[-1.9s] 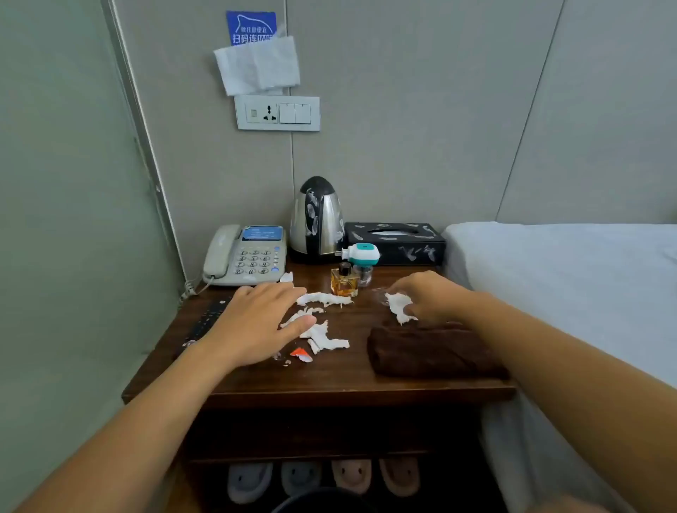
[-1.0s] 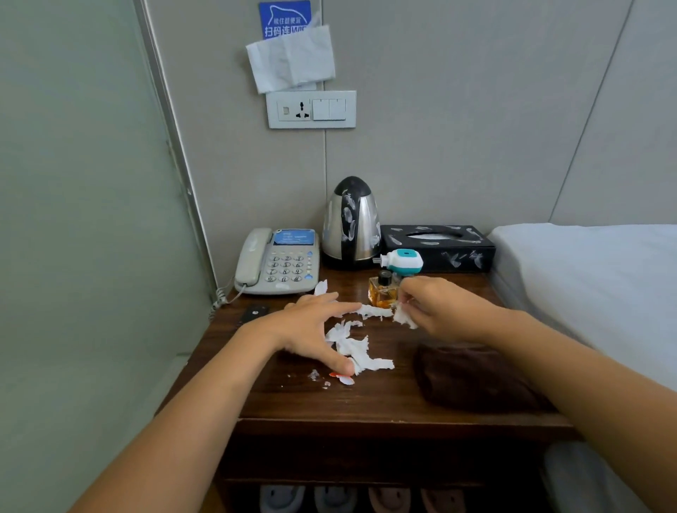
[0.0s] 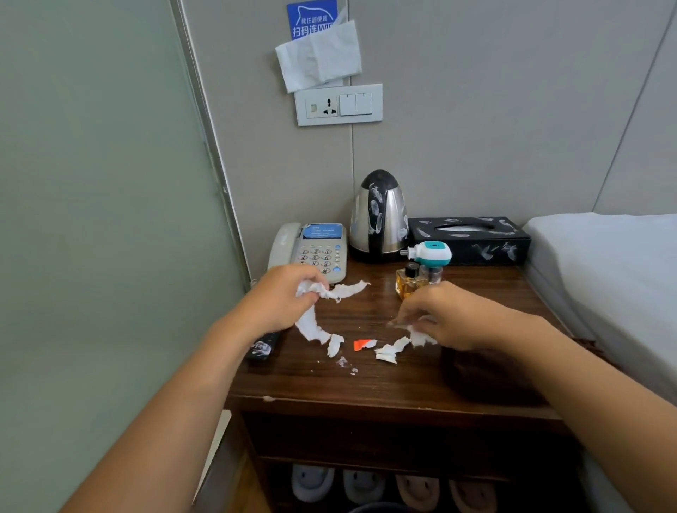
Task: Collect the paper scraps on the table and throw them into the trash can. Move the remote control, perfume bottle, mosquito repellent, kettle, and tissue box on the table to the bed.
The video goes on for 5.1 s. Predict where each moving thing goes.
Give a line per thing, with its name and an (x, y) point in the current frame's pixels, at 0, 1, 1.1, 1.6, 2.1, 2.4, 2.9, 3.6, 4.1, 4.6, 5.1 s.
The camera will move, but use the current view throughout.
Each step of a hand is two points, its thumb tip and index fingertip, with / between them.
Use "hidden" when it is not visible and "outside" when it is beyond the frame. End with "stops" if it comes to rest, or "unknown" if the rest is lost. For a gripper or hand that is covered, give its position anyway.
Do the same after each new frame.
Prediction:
bunch of white paper strips: (315, 297) (317, 317) (313, 312) (318, 327) (348, 439) outside outside outside stops
bunch of white and orange paper scraps: (420, 336) (371, 340) (369, 342) (375, 345) (394, 456) outside outside hidden hidden hidden hidden
black remote control: (263, 345) (263, 345) (263, 345) (263, 345) (263, 345) (263, 345) (263, 345) (263, 345) (263, 345) (263, 345) (280, 313)
left hand: (319, 295)/(330, 289) (318, 316)/(325, 313) (316, 308)/(321, 304) (322, 327)/(328, 324) (371, 431)/(376, 438) outside outside outside (363, 466)/(362, 433) (336, 370)/(332, 345) (288, 332)/(265, 304)
right hand: (412, 325)/(397, 321) (371, 337)/(374, 341) (371, 341)/(370, 341) (374, 344)/(380, 347) (397, 464)/(405, 466) outside outside outside (431, 466)/(429, 436) (482, 369)/(462, 341) (400, 290)/(431, 288)

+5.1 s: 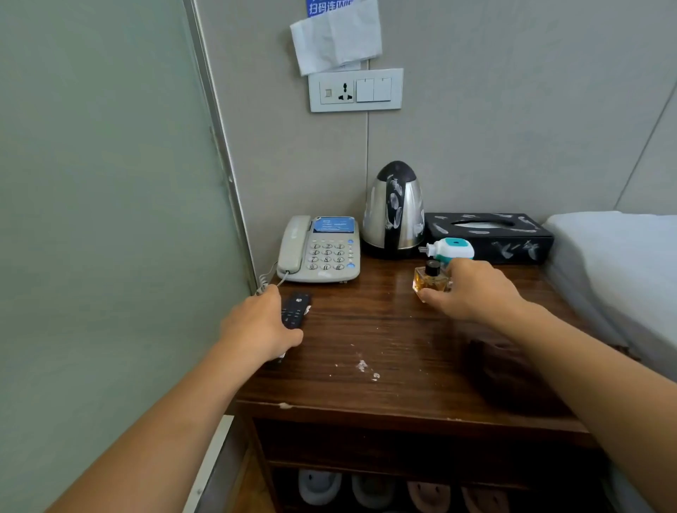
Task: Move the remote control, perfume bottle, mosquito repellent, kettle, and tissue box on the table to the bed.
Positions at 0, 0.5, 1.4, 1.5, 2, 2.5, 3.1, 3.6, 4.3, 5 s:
tiny white paper scrap: (308, 310) (308, 310) (304, 311) (305, 312) outside hidden hidden hidden hidden hidden
black remote control: (293, 313) (288, 307) (280, 309) (281, 309) (276, 327) (276, 327) (283, 314) (306, 287) outside outside
amber glass perfume bottle: (429, 279) (426, 282) (428, 286) (428, 286) (428, 286) (428, 286) (424, 283) (427, 275) outside outside
left hand: (301, 334)/(276, 303) (292, 328)/(268, 294) (288, 312)/(275, 280) (288, 313)/(276, 281) (338, 397)/(352, 363) (357, 400)/(368, 367) (296, 335)/(275, 302) (311, 310)/(293, 274) outside outside
right hand: (421, 290)/(453, 289) (415, 280)/(447, 287) (309, 307)/(307, 307) (310, 305)/(311, 308) outside outside (413, 276)/(445, 283) (416, 277)/(439, 281) outside outside

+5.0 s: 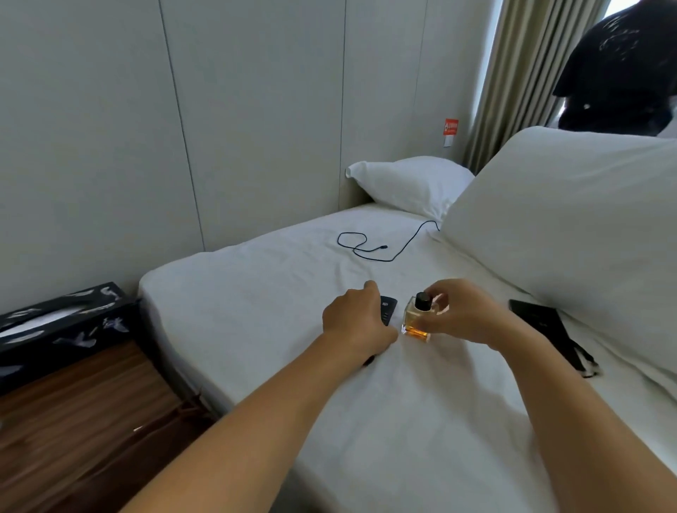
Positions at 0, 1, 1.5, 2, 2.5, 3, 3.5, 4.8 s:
white and teal mosquito repellent: hidden outside outside (13, 384) (27, 365) (196, 320) (328, 280) (471, 322)
steel and black kettle: outside outside outside outside outside outside (267, 233) (312, 239)
left hand: (389, 329)/(371, 303) outside outside outside outside outside (238, 241)/(216, 203) (401, 354)/(397, 284)
right hand: (412, 321)/(423, 306) outside outside outside/(20, 370) (34, 393)/(30, 353) (201, 340)/(200, 307) (330, 296)/(327, 270) (471, 342)/(455, 300)

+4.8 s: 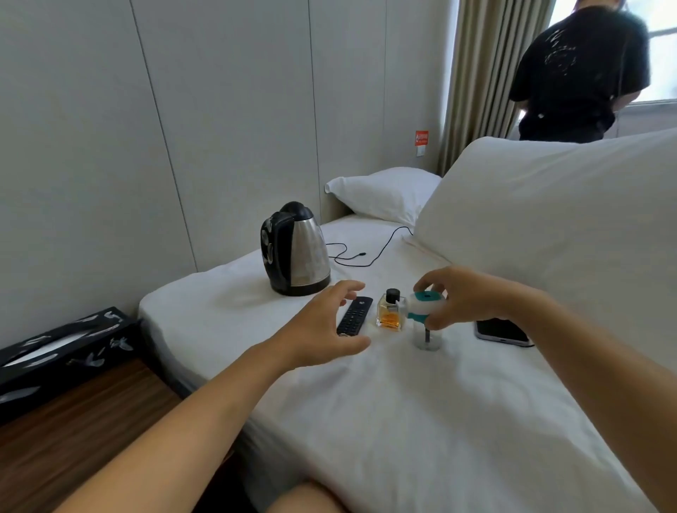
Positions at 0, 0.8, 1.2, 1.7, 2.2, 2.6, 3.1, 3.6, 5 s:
white and teal mosquito repellent: (425, 308) (388, 317) stops
black patterned tissue box: (64, 358) (64, 358) (64, 358) (54, 355) (138, 287) (219, 266) stops
grey corded telephone: outside outside outside outside outside outside outside outside (152, 320)
left hand: (371, 340)/(364, 283) (120, 376)/(111, 314) (1, 418)/outside (38, 394)/outside (105, 318)/(33, 269) (200, 282)/(155, 256) outside outside (105, 374)/(106, 277)
right hand: (428, 325)/(415, 292) (164, 349)/(158, 314) (95, 360)/(99, 316) (82, 351)/(106, 305) (151, 270)/(180, 242) (219, 246)/(251, 225) (54, 308)/(72, 266) outside (130, 341)/(168, 296)

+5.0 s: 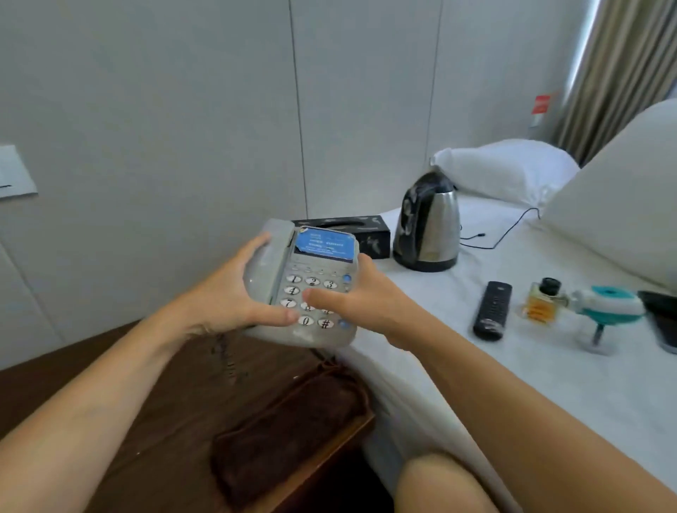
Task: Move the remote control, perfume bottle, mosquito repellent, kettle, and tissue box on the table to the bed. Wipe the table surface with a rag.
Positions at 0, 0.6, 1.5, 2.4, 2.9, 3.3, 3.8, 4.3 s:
grey corded telephone: (305, 281) (373, 286) (383, 274) stops
dark brown rag: (288, 434) (288, 434) (288, 434) (268, 443) (250, 415) (188, 400) (226, 409) (287, 407)
left hand: (299, 328)/(274, 236) (384, 288)/(335, 258) (290, 343)/(277, 315) (257, 493)/(257, 436) (227, 451)/(228, 420) (156, 425)/(136, 398) (155, 473)/(163, 446) (50, 488)/(53, 458)
right hand: (303, 299)/(323, 260) (384, 271)/(413, 247) (322, 356)/(315, 352) (294, 466)/(262, 425) (270, 410)/(255, 399) (168, 389)/(152, 383) (193, 404)/(188, 379) (270, 425)/(257, 397)

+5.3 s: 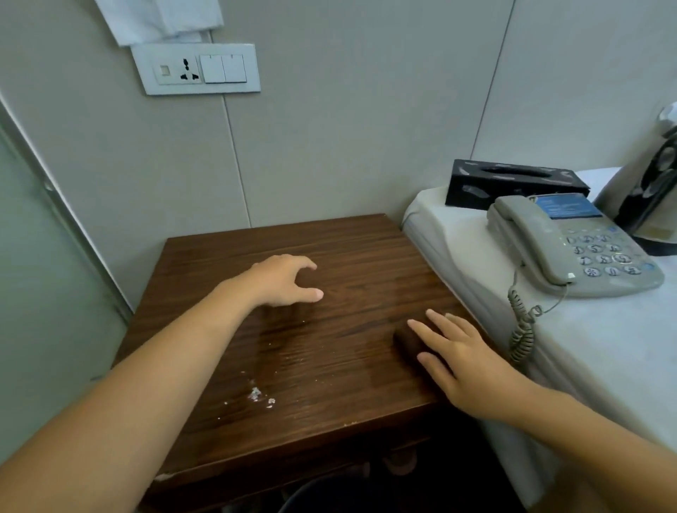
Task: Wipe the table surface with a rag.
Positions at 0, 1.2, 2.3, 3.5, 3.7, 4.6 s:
dark brown rag: (415, 347) (339, 236) (319, 235) (258, 236) (265, 236) (354, 242)
left hand: (325, 294)/(316, 266) (342, 284)/(330, 254) (297, 251)/(290, 238) (244, 263)/(237, 247) (243, 264)/(237, 247) (240, 276)/(245, 259)
right hand: (421, 354)/(413, 317) (339, 237)/(336, 227) (321, 233)/(322, 222) (257, 235)/(260, 230) (265, 234)/(272, 231) (356, 242)/(353, 228)

